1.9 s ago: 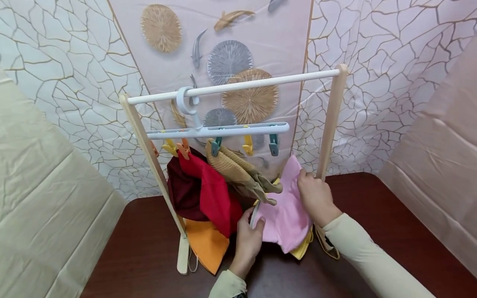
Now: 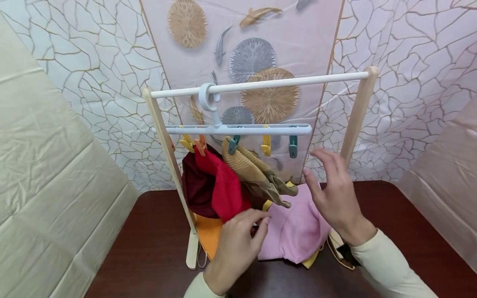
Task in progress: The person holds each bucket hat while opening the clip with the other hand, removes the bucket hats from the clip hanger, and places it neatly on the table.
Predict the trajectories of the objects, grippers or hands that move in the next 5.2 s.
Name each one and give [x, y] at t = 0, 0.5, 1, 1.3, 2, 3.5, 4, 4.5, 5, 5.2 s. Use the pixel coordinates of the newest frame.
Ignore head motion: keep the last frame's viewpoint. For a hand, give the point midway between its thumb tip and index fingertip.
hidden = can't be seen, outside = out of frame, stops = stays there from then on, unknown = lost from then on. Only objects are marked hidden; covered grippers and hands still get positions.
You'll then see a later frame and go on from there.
light blue clip hanger: [228, 129] [226, 129] [230, 129] [237, 128] [262, 124] [294, 122] [293, 123] [291, 121] [296, 121] [296, 122]
maroon bucket hat: [198, 187] [198, 187] [198, 187] [198, 187] [198, 187] [198, 187] [198, 187] [233, 194] [235, 191] [237, 193]
left hand: [274, 218] [247, 176] [217, 145] [207, 132] [211, 129] [248, 147] [240, 142] [243, 148] [244, 174] [242, 179]
right hand: [309, 160] [271, 129] [279, 127] [297, 126] [315, 121] [293, 149] [263, 152] [257, 146] [256, 146] [253, 149]

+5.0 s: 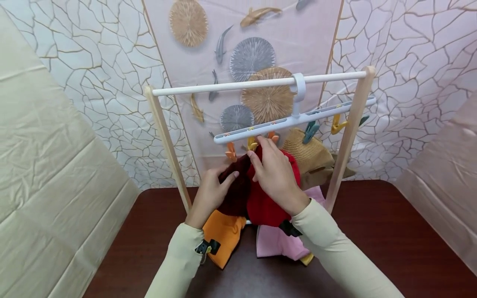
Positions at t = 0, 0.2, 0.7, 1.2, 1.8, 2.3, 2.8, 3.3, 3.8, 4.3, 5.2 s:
maroon bucket hat: [235, 189] [236, 190] [236, 190] [237, 190] [218, 188] [218, 200] [236, 204] [239, 223] [240, 225] [239, 226] [246, 233]
left hand: [243, 172] [242, 177] [245, 172] [243, 185] [208, 179] [200, 180] [213, 191] [218, 209] [249, 216] [253, 223] [249, 207]
right hand: [255, 144] [253, 147] [253, 147] [252, 142] [256, 156] [245, 209] [269, 209] [270, 224] [263, 239] [266, 247] [285, 197]

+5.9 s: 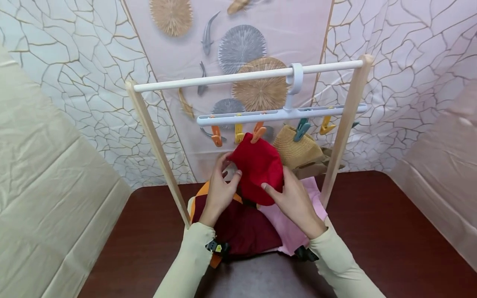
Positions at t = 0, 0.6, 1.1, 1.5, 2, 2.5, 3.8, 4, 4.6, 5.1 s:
light blue clip hanger: [286, 114] [286, 114] [286, 114] [249, 119] [235, 122] [226, 119] [204, 121] [197, 122] [194, 123] [198, 123]
red bucket hat: [258, 169] [256, 178] [242, 178] [228, 182] [222, 186] [217, 180] [182, 158] [169, 166] stops
left hand: [241, 162] [241, 168] [226, 175] [214, 175] [208, 179] [217, 169] [213, 173] [214, 154] [218, 137] [223, 138]
right hand: [274, 176] [270, 192] [285, 172] [300, 125] [286, 123] [279, 129] [265, 133] [260, 134] [257, 134] unknown

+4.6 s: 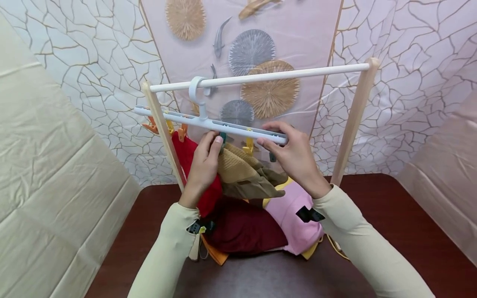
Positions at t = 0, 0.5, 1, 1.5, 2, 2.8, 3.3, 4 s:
tan bucket hat: [246, 174] [246, 174] [239, 171] [241, 181] [248, 191] [275, 203] [278, 198] [257, 194]
left hand: [227, 136] [232, 137] [232, 138] [234, 140] [234, 139] [261, 189] [255, 197] [243, 194]

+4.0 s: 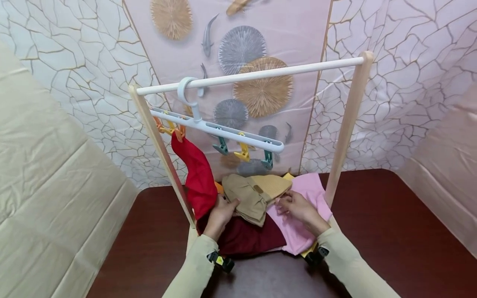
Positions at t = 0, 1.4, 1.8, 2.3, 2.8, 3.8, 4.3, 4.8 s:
light blue clip hanger: [203, 126] [203, 126] [203, 126] [203, 126] [206, 126] [243, 122] [244, 118] [256, 116]
tan bucket hat: [253, 195] [246, 190] [243, 190] [240, 199] stops
left hand: [240, 194] [259, 206] [259, 211] [246, 182] [207, 120] [243, 123] [221, 120] [222, 128]
right hand: [283, 197] [269, 201] [267, 203] [269, 196] [277, 171] [254, 139] [266, 130] [275, 123]

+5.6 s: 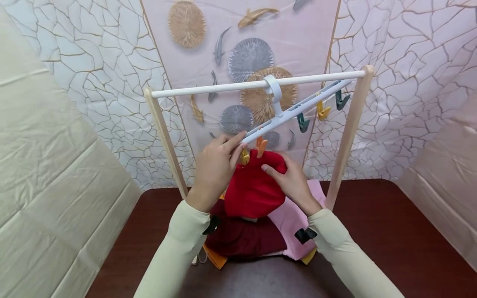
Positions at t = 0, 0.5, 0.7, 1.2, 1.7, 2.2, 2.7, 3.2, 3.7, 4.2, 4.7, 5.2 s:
light blue clip hanger: [280, 118] [284, 119] [289, 120] [295, 119] [283, 123] [280, 122] [279, 121] [279, 122] [281, 128] stops
red bucket hat: [256, 185] [279, 197] [289, 199] [289, 196] [281, 200] [280, 195] [276, 197] [276, 206] [282, 195] [283, 193] [283, 194] [280, 203]
left hand: [251, 140] [253, 138] [256, 138] [256, 136] [267, 144] [266, 137] [263, 135] [264, 134] [264, 173] [265, 192] [258, 206] [254, 207]
right hand: [270, 159] [279, 163] [284, 164] [286, 161] [274, 163] [270, 159] [269, 161] [276, 173] [301, 167] [311, 166] [313, 168] [302, 173]

